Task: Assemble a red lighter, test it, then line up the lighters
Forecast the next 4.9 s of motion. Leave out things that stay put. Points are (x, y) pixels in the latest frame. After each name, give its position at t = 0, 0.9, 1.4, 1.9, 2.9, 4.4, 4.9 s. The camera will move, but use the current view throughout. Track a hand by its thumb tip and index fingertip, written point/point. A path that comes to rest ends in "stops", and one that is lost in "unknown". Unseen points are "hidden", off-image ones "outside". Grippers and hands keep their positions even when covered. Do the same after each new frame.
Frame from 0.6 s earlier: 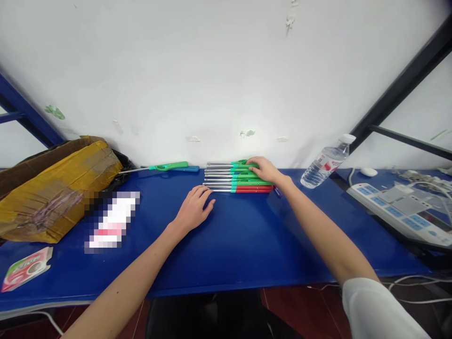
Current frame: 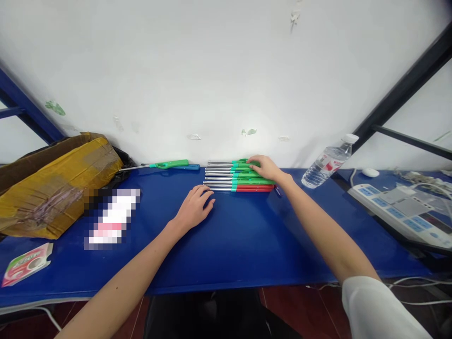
green long-neck lighter: (160, 165) (160, 165) (160, 165) (162, 164) (219, 201) stops
left hand: (213, 199)/(216, 194) (205, 193)/(207, 189) (190, 180)/(187, 173) (165, 171)/(165, 164) (211, 199)/(218, 194) (214, 210)/(219, 199) (214, 206)/(222, 199)
right hand: (251, 166)/(246, 163) (225, 220)/(217, 216) (229, 216)/(222, 208) (230, 216)/(222, 207) (254, 196)/(245, 183) (233, 216)/(225, 201) (237, 206)/(227, 199)

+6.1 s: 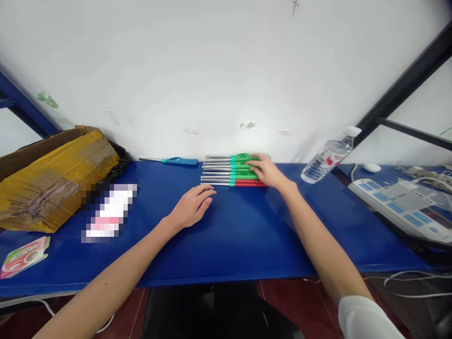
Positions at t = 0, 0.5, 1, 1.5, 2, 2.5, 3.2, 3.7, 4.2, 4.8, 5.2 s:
blue long-neck lighter: (172, 161) (172, 161) (172, 161) (172, 161) (172, 161) (172, 161) (172, 161) (172, 161) (172, 170) (175, 182) (183, 196)
left hand: (210, 199)/(218, 194) (212, 200)/(218, 195) (213, 200)/(217, 196) (213, 201)/(217, 198) (213, 202)/(217, 199) (214, 202)/(218, 200) (197, 185)/(199, 184) (186, 172)/(182, 163) (183, 175)/(183, 168) (179, 190)/(184, 181) (189, 203)/(197, 196)
right hand: (252, 167)/(244, 165) (252, 167)/(245, 164) (252, 166)/(245, 164) (252, 166)/(245, 164) (252, 166)/(245, 164) (252, 166)/(245, 164) (224, 213)/(216, 203) (225, 213)/(217, 202) (225, 213)/(217, 202) (225, 213)/(217, 202) (224, 211)/(217, 198)

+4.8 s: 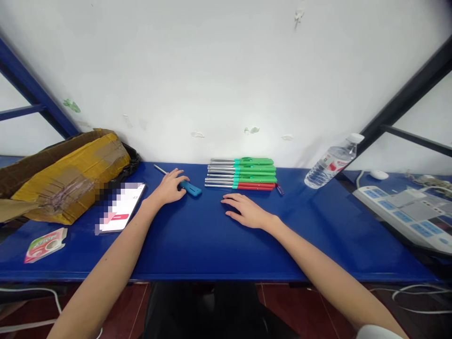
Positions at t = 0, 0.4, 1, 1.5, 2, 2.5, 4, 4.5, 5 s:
blue long-neck lighter: (181, 183) (189, 196) (217, 204) (216, 202) (216, 198) (219, 194) (242, 177) stops
left hand: (184, 190)/(190, 182) (193, 203)/(201, 196) (216, 211)/(221, 197) (216, 208)/(222, 199) (217, 204)/(222, 195) (210, 197)/(215, 191) (216, 203)/(217, 186) (216, 203)/(217, 187) (221, 213)/(221, 197)
right hand: (228, 213)/(220, 203) (226, 211)/(220, 199) (238, 208)/(234, 199) (234, 206)/(224, 199) (232, 203)/(224, 193) (238, 197)/(226, 189) (258, 179)/(250, 173) (258, 180)/(251, 173) (225, 216)/(221, 198)

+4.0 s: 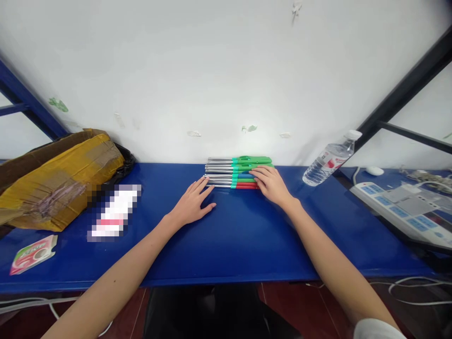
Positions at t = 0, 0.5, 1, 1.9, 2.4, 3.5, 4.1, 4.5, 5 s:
left hand: (215, 204)/(215, 186) (215, 204)/(215, 187) (219, 214)/(219, 198) (220, 215)/(222, 198) (220, 208)/(221, 198) (221, 214)/(220, 197) (220, 215)/(220, 197) unknown
right hand: (257, 179)/(249, 173) (256, 179)/(249, 172) (224, 217)/(220, 199) (225, 208)/(220, 200) (229, 212)/(226, 195) (227, 217)/(227, 196) stops

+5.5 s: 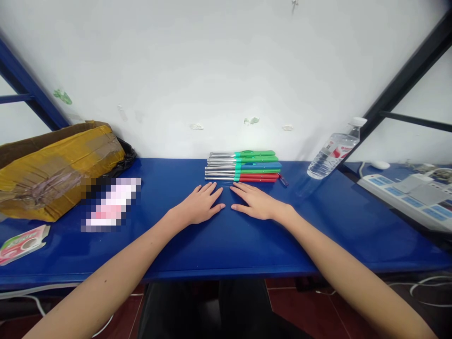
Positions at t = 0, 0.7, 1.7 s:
right hand: (232, 208)/(230, 188) (231, 208)/(230, 187) (259, 169)/(251, 164)

